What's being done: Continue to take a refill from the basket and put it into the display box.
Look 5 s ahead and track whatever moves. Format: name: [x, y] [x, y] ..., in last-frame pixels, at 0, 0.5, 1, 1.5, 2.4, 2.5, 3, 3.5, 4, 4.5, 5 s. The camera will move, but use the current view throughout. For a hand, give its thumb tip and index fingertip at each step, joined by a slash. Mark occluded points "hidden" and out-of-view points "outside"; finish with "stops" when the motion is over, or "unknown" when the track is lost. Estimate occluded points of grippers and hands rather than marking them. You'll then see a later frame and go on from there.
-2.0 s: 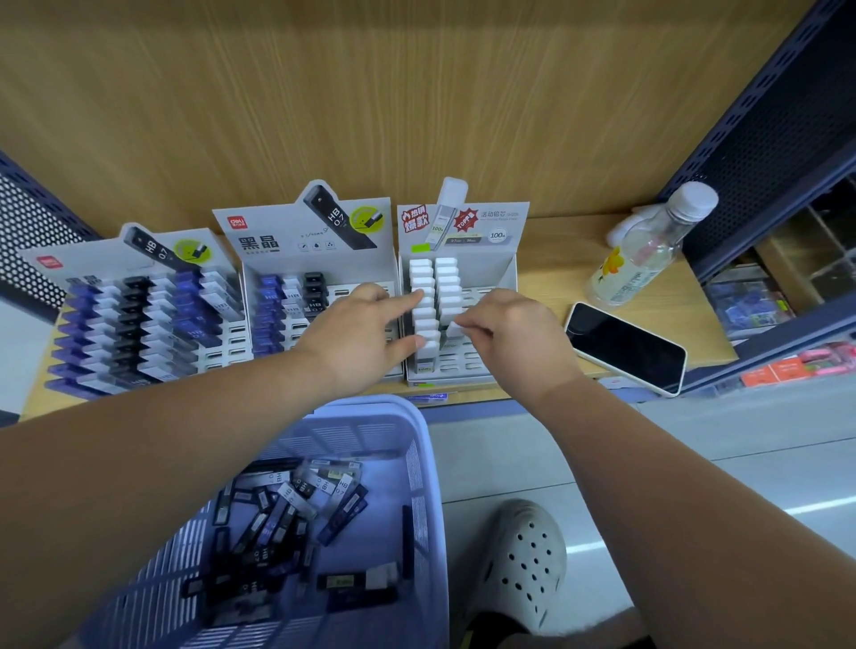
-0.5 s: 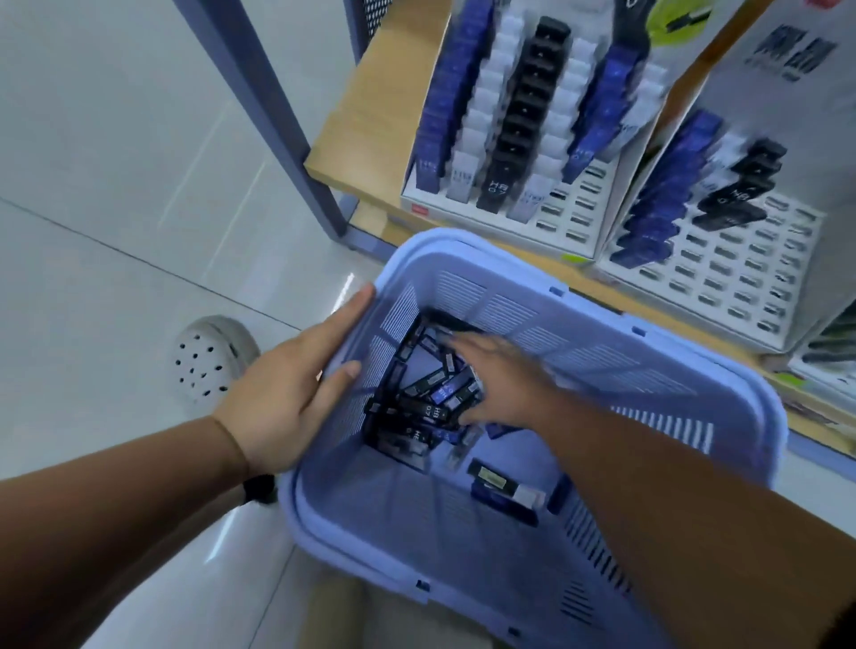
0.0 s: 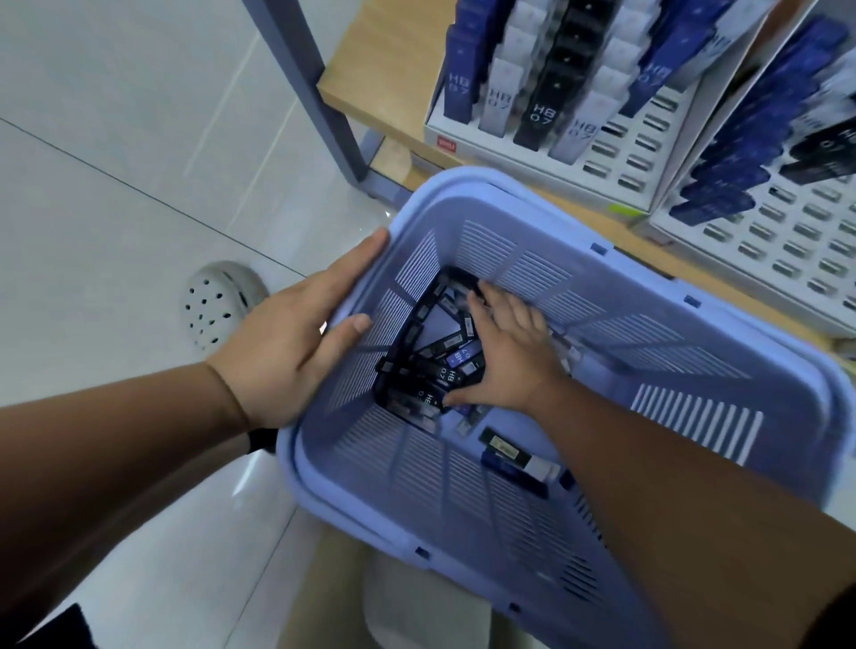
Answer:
bunch of pencil lead refill cases: hidden hidden [460, 357] [483, 380] [467, 385] [468, 386] [462, 392] [456, 393] [453, 403] [452, 418] [474, 336]
right hand: [443, 398]/[475, 288] [450, 415]/[475, 292] [462, 417]/[474, 323] [472, 428]/[496, 359] [443, 400]/[478, 377] [443, 403]/[480, 379] [436, 412]/[472, 402] [427, 429]/[461, 403] [440, 439]/[462, 398] [439, 446]/[458, 397] [458, 345]/[471, 347]

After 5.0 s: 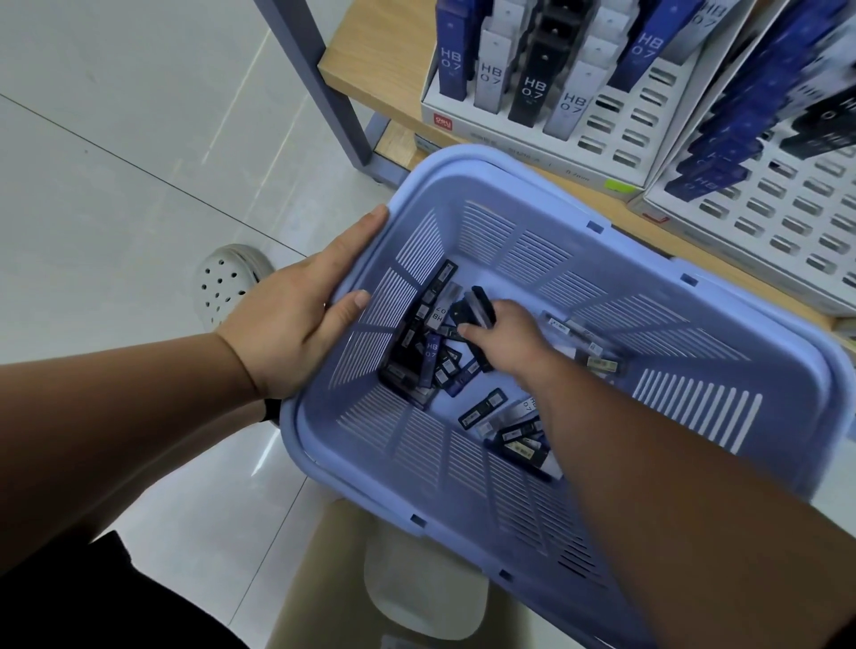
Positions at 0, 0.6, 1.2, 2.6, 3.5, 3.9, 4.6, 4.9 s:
bunch of pencil lead refill cases: [476, 318] [431, 335] [413, 348] [425, 359] [419, 366] [443, 369] [525, 371] [727, 430]
left hand: [372, 291]/[379, 205] [369, 292]/[380, 206] [368, 290]/[376, 205] [369, 290]/[378, 205] [369, 292]/[376, 205] [370, 293]/[379, 204] [466, 285]/[471, 219] [634, 335]/[653, 279]
right hand: [460, 327]/[473, 329] [412, 354]/[432, 335] [384, 389]/[413, 366] [403, 406]/[424, 380] [399, 410]/[411, 384] [417, 408]/[426, 379] [484, 363]/[472, 334] [692, 415]/[623, 351]

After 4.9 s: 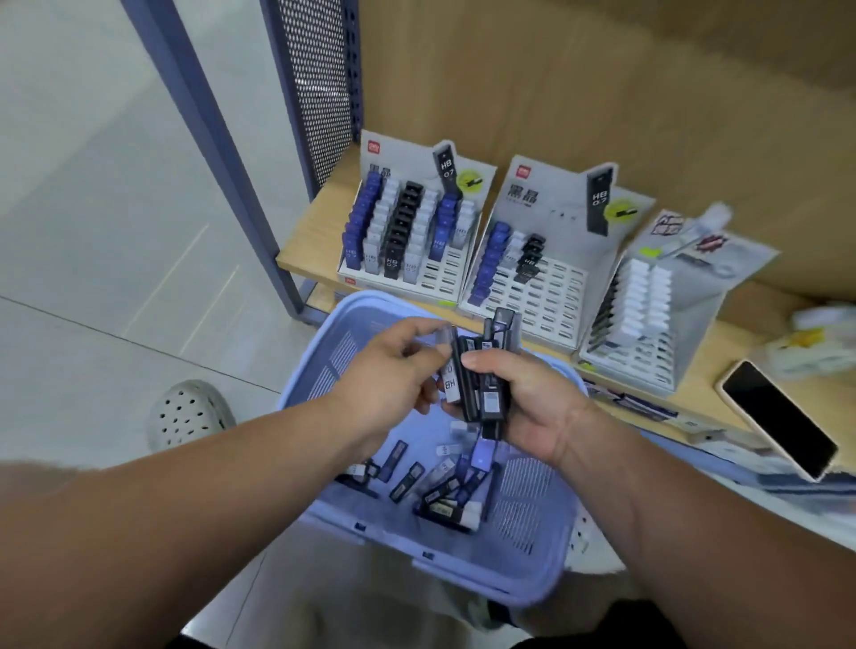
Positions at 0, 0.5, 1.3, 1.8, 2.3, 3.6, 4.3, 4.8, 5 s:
bunch of pencil lead refill cases: [483, 377] [618, 367] [615, 352] [622, 342] [610, 344] [628, 328] [624, 331] [654, 328] [666, 321]
translucent HB 0.7 refill case: [447, 367] [578, 361] [595, 350] [586, 343] [578, 345] [524, 254] [555, 253] [589, 252] [589, 252]
black HB 0.7 refill case: hidden hidden hidden hidden hidden [637, 321] [624, 320] [661, 311] [670, 294]
left hand: [441, 347]/[447, 327] [558, 333]/[550, 318] [584, 330]/[583, 318] [562, 321]/[568, 314] [577, 361]/[583, 305] [515, 249]/[517, 250] [587, 273]/[589, 282] [630, 338]/[638, 317] [626, 318]/[645, 300]
right hand: [459, 366]/[443, 360] [603, 346]/[573, 340] [597, 333]/[565, 322] [596, 313]/[595, 307] [590, 311]/[576, 306] [614, 300]/[592, 303] [607, 293]/[596, 294] [646, 282]/[629, 286] [661, 278]/[638, 280]

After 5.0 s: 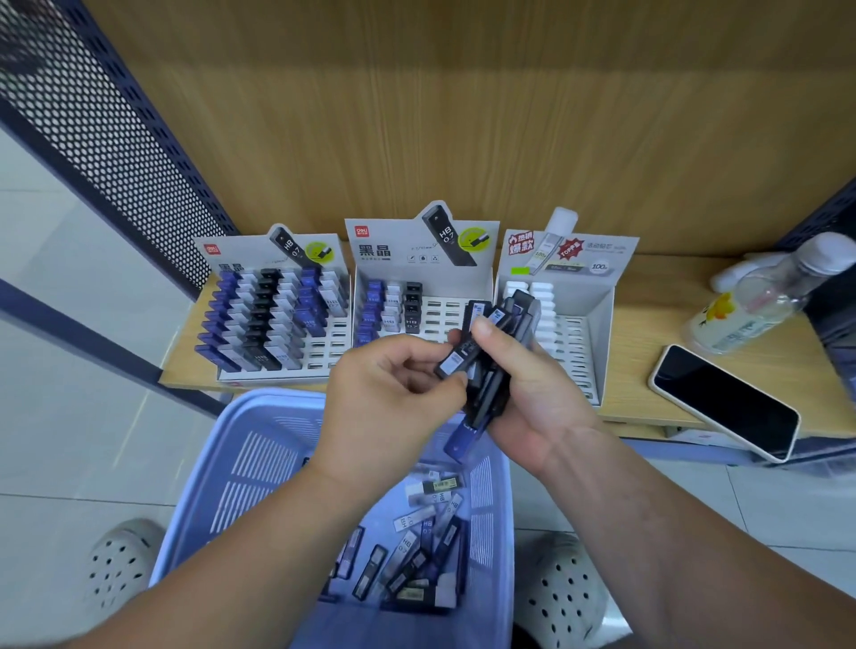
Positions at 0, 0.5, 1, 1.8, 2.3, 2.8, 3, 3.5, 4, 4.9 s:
black HB 0.7 refill case: [467, 351] [450, 321] [391, 329] [410, 325] [412, 327] [413, 318] [413, 318] hidden hidden hidden
black HB 0.7 refill case: hidden hidden [483, 347] [486, 341] [491, 342] [480, 341] [477, 336] [474, 319] [421, 326] [406, 337]
left hand: [458, 375]/[459, 357] [430, 354]/[449, 353] [372, 319]/[377, 312] [403, 316]/[408, 309] [394, 326]/[401, 329] [490, 376]/[476, 341] [471, 370]/[472, 325] [448, 341]/[451, 306] [419, 339]/[425, 316] [398, 327]/[401, 323]
right hand: [466, 328]/[460, 329] [453, 346]/[449, 327] [465, 346]/[480, 342] [468, 342]/[479, 333] [472, 343]/[481, 335] [463, 343]/[475, 329] [460, 346]/[466, 329] [458, 337]/[454, 315] [464, 343]/[474, 323] [463, 350]/[477, 335]

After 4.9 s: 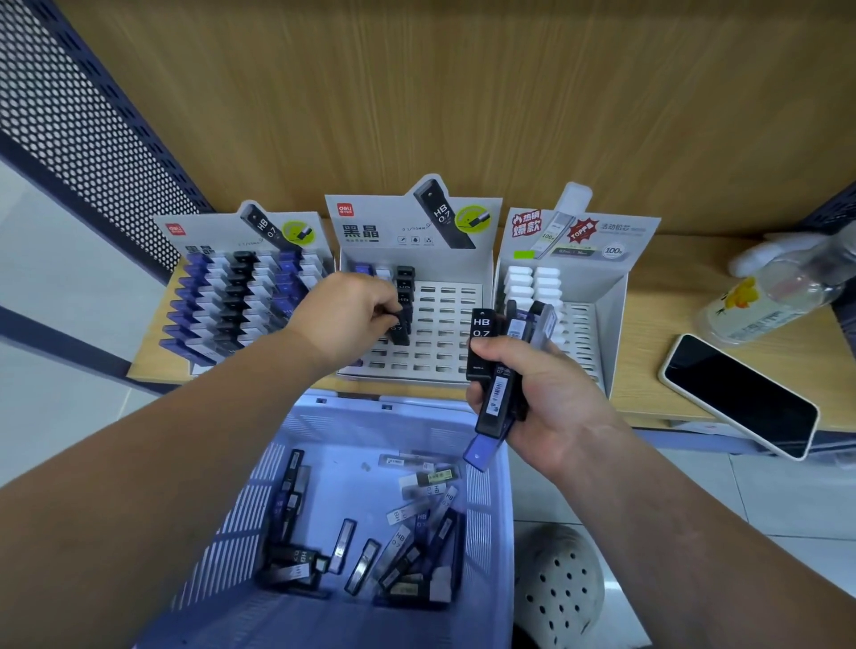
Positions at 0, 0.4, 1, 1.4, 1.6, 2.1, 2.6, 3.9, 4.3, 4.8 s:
bunch of pencil lead refill cases: [506, 375] [504, 375] [497, 377] [490, 399] [496, 396] [506, 392] [509, 390] [489, 396] [501, 393] [501, 394]
black HB 0.7 refill case: [481, 343] [481, 343] [468, 341] [449, 377] [416, 342] [394, 341] [401, 344] hidden hidden hidden
black HB 0.7 refill case: hidden hidden hidden hidden hidden hidden hidden [432, 373] [390, 335] [389, 350]
left hand: [389, 318]/[391, 313] [391, 324]/[395, 325] [473, 375]/[461, 331] [433, 352]/[445, 335] [396, 322]/[402, 303] [384, 329]/[392, 320] [388, 342]/[395, 349] [409, 361]/[413, 331] [366, 319]/[370, 294] [377, 343]/[393, 329]
right hand: [461, 350]/[477, 332] [462, 348]/[478, 332] [452, 351]/[460, 331] [434, 385]/[432, 348] [444, 377]/[459, 350] [457, 370]/[473, 349] [462, 365]/[476, 351] [438, 385]/[437, 348] [450, 375]/[473, 351] [451, 375]/[474, 351]

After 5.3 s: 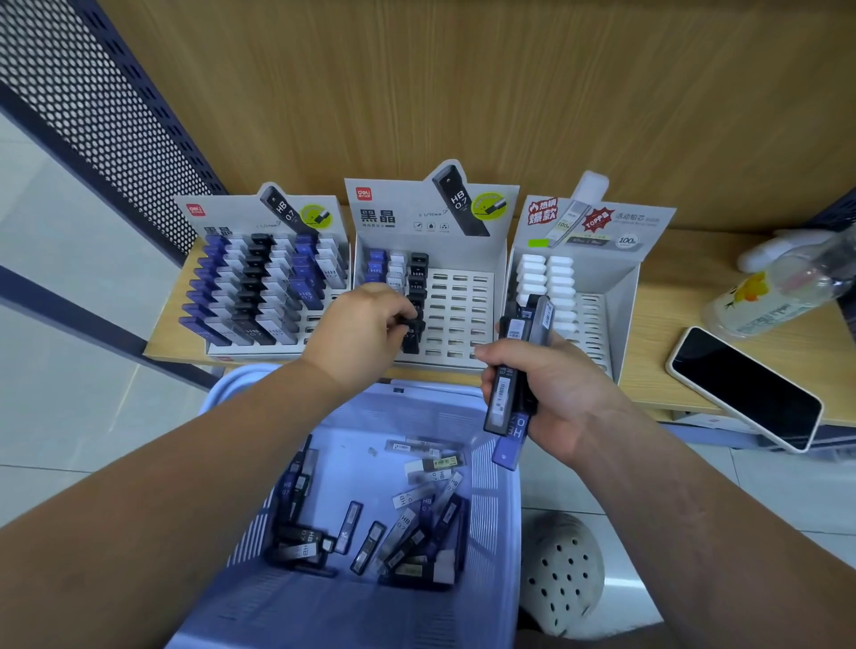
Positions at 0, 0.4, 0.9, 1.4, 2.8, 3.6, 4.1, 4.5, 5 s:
bunch of pencil lead refill cases: [515, 377] [511, 372] [520, 372] [504, 391] [523, 379] [541, 365] [541, 367] [526, 374] [515, 402]
black HB 0.7 refill case: hidden hidden hidden [479, 341] [427, 279] [441, 263] stops
left hand: [397, 330]/[411, 317] [401, 338]/[411, 338] [387, 338]/[395, 347] [480, 335]/[482, 343] [401, 260]/[411, 249] [433, 251]/[439, 248] [419, 265]/[438, 266] [490, 291]/[507, 293] [486, 323]/[490, 323]
right hand: [468, 356]/[488, 335] [463, 350]/[483, 328] [472, 348]/[492, 328] [452, 390]/[443, 357] [479, 353]/[490, 348] [498, 339]/[517, 329] [501, 339]/[517, 331] [477, 361]/[481, 337] [457, 399]/[452, 368]

